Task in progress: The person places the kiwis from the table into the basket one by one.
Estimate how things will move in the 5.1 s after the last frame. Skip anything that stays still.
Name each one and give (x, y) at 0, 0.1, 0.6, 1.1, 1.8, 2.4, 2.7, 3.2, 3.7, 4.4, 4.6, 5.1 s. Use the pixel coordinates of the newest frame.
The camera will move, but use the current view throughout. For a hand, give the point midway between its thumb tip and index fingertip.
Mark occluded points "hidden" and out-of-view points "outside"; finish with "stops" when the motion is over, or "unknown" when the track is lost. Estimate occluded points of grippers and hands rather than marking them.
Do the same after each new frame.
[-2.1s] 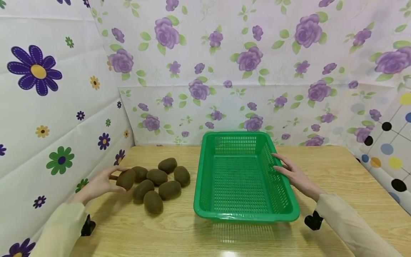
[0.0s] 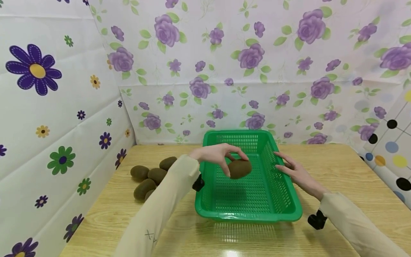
brown kiwi: (239, 169) (244, 171) (259, 185) (263, 196) (263, 202) (263, 205) stops
left hand: (236, 167) (241, 169) (255, 182) (260, 193) (260, 198) (259, 186) (249, 169) (218, 162) (190, 154) (157, 154) (150, 156) (137, 160)

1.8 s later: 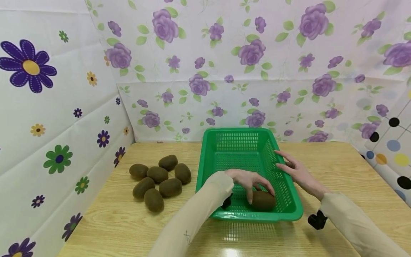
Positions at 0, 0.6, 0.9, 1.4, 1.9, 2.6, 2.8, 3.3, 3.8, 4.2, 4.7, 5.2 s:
left hand: (260, 197) (259, 185) (249, 168) (218, 161) (189, 153) (156, 153) (149, 154) (135, 159) (137, 164) stops

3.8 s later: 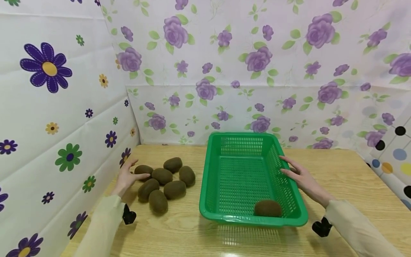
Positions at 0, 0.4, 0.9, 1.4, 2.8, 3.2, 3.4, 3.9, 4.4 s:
brown kiwi: (144, 171) (144, 171) (144, 171) (144, 171) (171, 146) (198, 147) (205, 148) (231, 156) (249, 162)
left hand: (142, 165) (143, 168) (143, 168) (143, 167) (169, 143) (195, 144) (202, 145) (228, 154) (246, 159)

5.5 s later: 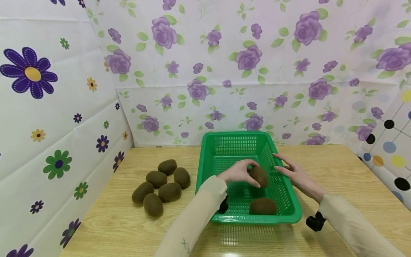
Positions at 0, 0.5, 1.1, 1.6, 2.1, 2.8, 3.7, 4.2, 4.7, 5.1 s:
brown kiwi: (259, 177) (259, 183) (260, 187) stops
left hand: (256, 174) (258, 179) (259, 183) (260, 182) (264, 169) (234, 142) (184, 154) (157, 168) (143, 182) (140, 188)

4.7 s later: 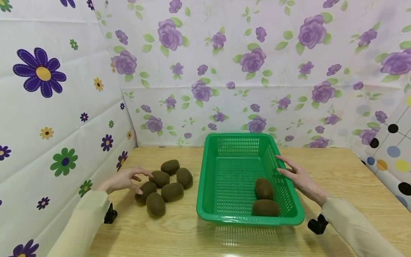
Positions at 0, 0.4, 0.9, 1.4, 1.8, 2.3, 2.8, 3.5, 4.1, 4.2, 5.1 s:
brown kiwi: (146, 191) (146, 191) (146, 191) (145, 191) (141, 191) (133, 190) (134, 181) (154, 166) (184, 158) (187, 157) (230, 170)
left hand: (147, 182) (143, 187) (146, 189) (143, 188) (141, 188) (134, 187) (134, 177) (154, 163) (182, 154) (186, 154) (229, 167)

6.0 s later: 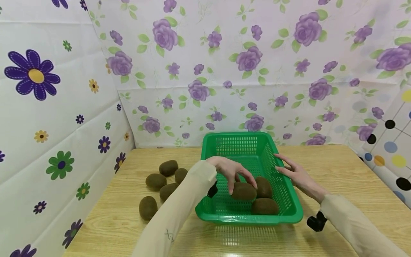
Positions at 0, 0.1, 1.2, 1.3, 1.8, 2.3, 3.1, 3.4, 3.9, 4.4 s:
brown kiwi: (243, 191) (243, 193) (238, 205) stops
left hand: (242, 189) (241, 190) (236, 201) (236, 202) (234, 199) (234, 178) (200, 158) (184, 158) (162, 163) (150, 181)

